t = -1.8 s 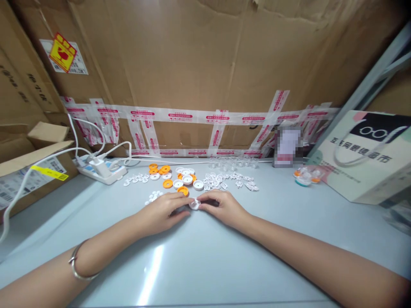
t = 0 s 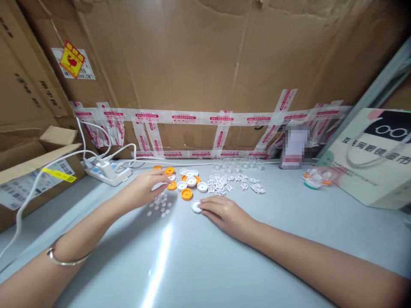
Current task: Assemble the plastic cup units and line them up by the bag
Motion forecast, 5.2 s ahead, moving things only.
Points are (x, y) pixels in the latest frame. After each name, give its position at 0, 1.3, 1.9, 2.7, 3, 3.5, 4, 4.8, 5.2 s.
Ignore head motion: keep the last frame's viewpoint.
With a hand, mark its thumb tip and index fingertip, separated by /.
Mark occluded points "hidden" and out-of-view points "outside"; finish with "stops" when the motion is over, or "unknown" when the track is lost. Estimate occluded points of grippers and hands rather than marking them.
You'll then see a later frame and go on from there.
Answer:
small white gear: hidden hidden hidden hidden hidden (190, 201) (199, 207) stops
left hand: (169, 187)/(174, 188) (189, 206)/(192, 210) (190, 212)/(198, 216) (162, 199)/(164, 200) (164, 202)/(165, 203) (190, 203)/(190, 202) (196, 210)/(201, 209) (186, 216)/(197, 215) (185, 215)/(196, 214)
right hand: (205, 212)/(196, 210) (202, 218)/(195, 201) (202, 216)/(198, 203) (203, 218)/(200, 204) (204, 212)/(201, 202) (206, 214)/(201, 207) (209, 209)/(199, 206) (205, 208)/(199, 210) (205, 210)/(199, 211)

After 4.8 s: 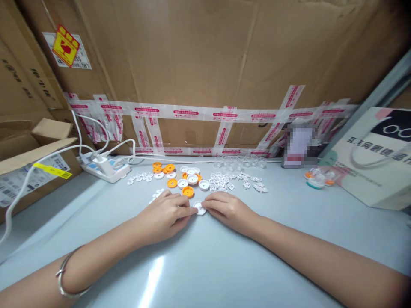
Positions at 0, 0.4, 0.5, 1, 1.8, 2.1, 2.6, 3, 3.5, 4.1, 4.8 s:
orange round cap: (187, 192) (187, 192) (187, 192) (189, 191) (194, 194) (193, 197) (196, 203) (198, 205) (203, 206) stops
left hand: (188, 215)/(199, 215) (187, 215)/(199, 214) (187, 214)/(199, 214) (188, 205)/(197, 203) (192, 197)/(189, 197) (193, 196)/(189, 198) (196, 199)/(192, 205) (195, 202)/(192, 208) (197, 208)/(198, 214) (201, 211)/(201, 215) (201, 215)/(205, 211)
right hand: (208, 208)/(201, 209) (208, 210)/(202, 211) (209, 210)/(202, 211) (208, 213)/(202, 212) (205, 215)/(201, 197) (204, 218)/(200, 199) (204, 216)/(198, 206) (202, 219)/(200, 207) stops

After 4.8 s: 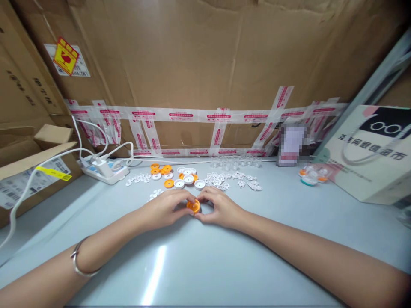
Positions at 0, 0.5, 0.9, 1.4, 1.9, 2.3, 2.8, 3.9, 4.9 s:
white lens basket stem: hidden hidden hidden hidden hidden hidden (229, 176) (188, 189) (188, 192)
left hand: (193, 212)/(197, 208) (198, 212)/(195, 207) (195, 211)/(195, 206) (193, 208)/(194, 197) (188, 204)/(192, 197) (177, 191)/(183, 189) (181, 195)/(188, 192) (185, 193)/(186, 196) (185, 195)/(187, 197)
right hand: (196, 216)/(195, 206) (197, 215)/(196, 206) (195, 219)/(195, 203) (242, 184)/(238, 179) (244, 186)/(238, 187) (250, 186)/(240, 188) (231, 178)/(228, 182) (221, 177)/(220, 177) (222, 178)/(219, 179)

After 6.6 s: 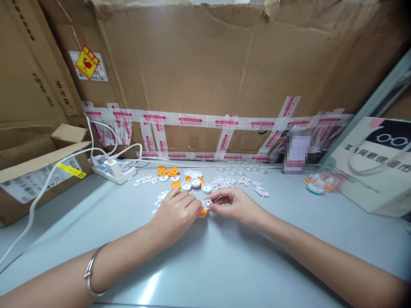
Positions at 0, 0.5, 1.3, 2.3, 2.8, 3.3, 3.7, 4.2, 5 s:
white lens basket stem: (204, 204) (207, 201) (199, 193) (203, 197) (203, 198) (205, 203) (205, 205) (210, 197) (203, 202)
white slotted basket cover: (207, 204) (208, 199) (200, 192) (204, 195) (205, 197) hidden hidden hidden hidden
white slotted basket cover: hidden hidden hidden (226, 184) (215, 192) (210, 203) (209, 205) (211, 197) hidden
left hand: (201, 205)/(197, 211) (205, 207)/(207, 211) (200, 195)/(202, 202) (203, 202)/(201, 207) (200, 203)/(199, 205) (200, 205)/(197, 209) (197, 205)/(195, 210) (201, 208)/(197, 205) (205, 212)/(204, 205)
right hand: (209, 209)/(204, 203) (209, 202)/(204, 200) (223, 188)/(221, 185) (226, 184)/(224, 186) (215, 192)/(216, 192) (210, 201)/(204, 197) (210, 201)/(203, 200) (208, 200)/(206, 197) (205, 200)/(199, 198)

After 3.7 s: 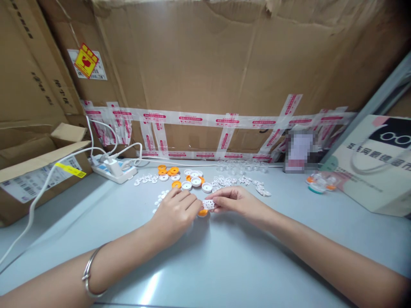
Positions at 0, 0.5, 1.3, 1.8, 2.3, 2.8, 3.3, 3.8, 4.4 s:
white lens basket stem: (206, 204) (211, 197) (204, 201) stops
clear plastic cup: hidden hidden hidden hidden hidden hidden (244, 167) (246, 164) (205, 196)
left hand: (197, 204)/(196, 210) (202, 207)/(197, 204) (206, 211)/(205, 204) stops
right hand: (211, 200)/(204, 199) (209, 200)/(207, 196) (206, 200)/(199, 197) (205, 203)/(201, 204) (204, 204)/(202, 206) (204, 205)/(201, 203) (242, 166)/(243, 164) (243, 164)/(244, 163) (208, 203)/(205, 200)

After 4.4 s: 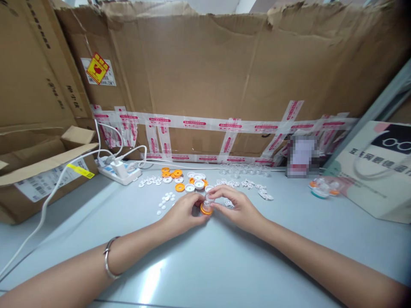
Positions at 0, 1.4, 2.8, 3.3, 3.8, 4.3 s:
white round base: hidden (204, 199) (207, 200) (212, 210) (211, 210) (208, 202)
orange round cap: (206, 210) (207, 196) (207, 195) (212, 204) (211, 204) (207, 196)
white lens basket stem: (207, 204) (211, 190) (207, 186) (212, 195) (211, 195) (206, 189)
clear plastic cup: (209, 198) (212, 189) (207, 186) (212, 192) (211, 193) (205, 187)
left hand: (208, 215)/(208, 208) (210, 200)/(201, 184) (207, 197)/(211, 191) (211, 206)/(215, 204) (211, 206)/(217, 204) (208, 201)/(210, 194)
right hand: (212, 205)/(210, 202) (216, 195)/(219, 190) (222, 189)/(220, 184) (215, 211)/(211, 180) (217, 210)/(212, 183) (210, 207)/(216, 180)

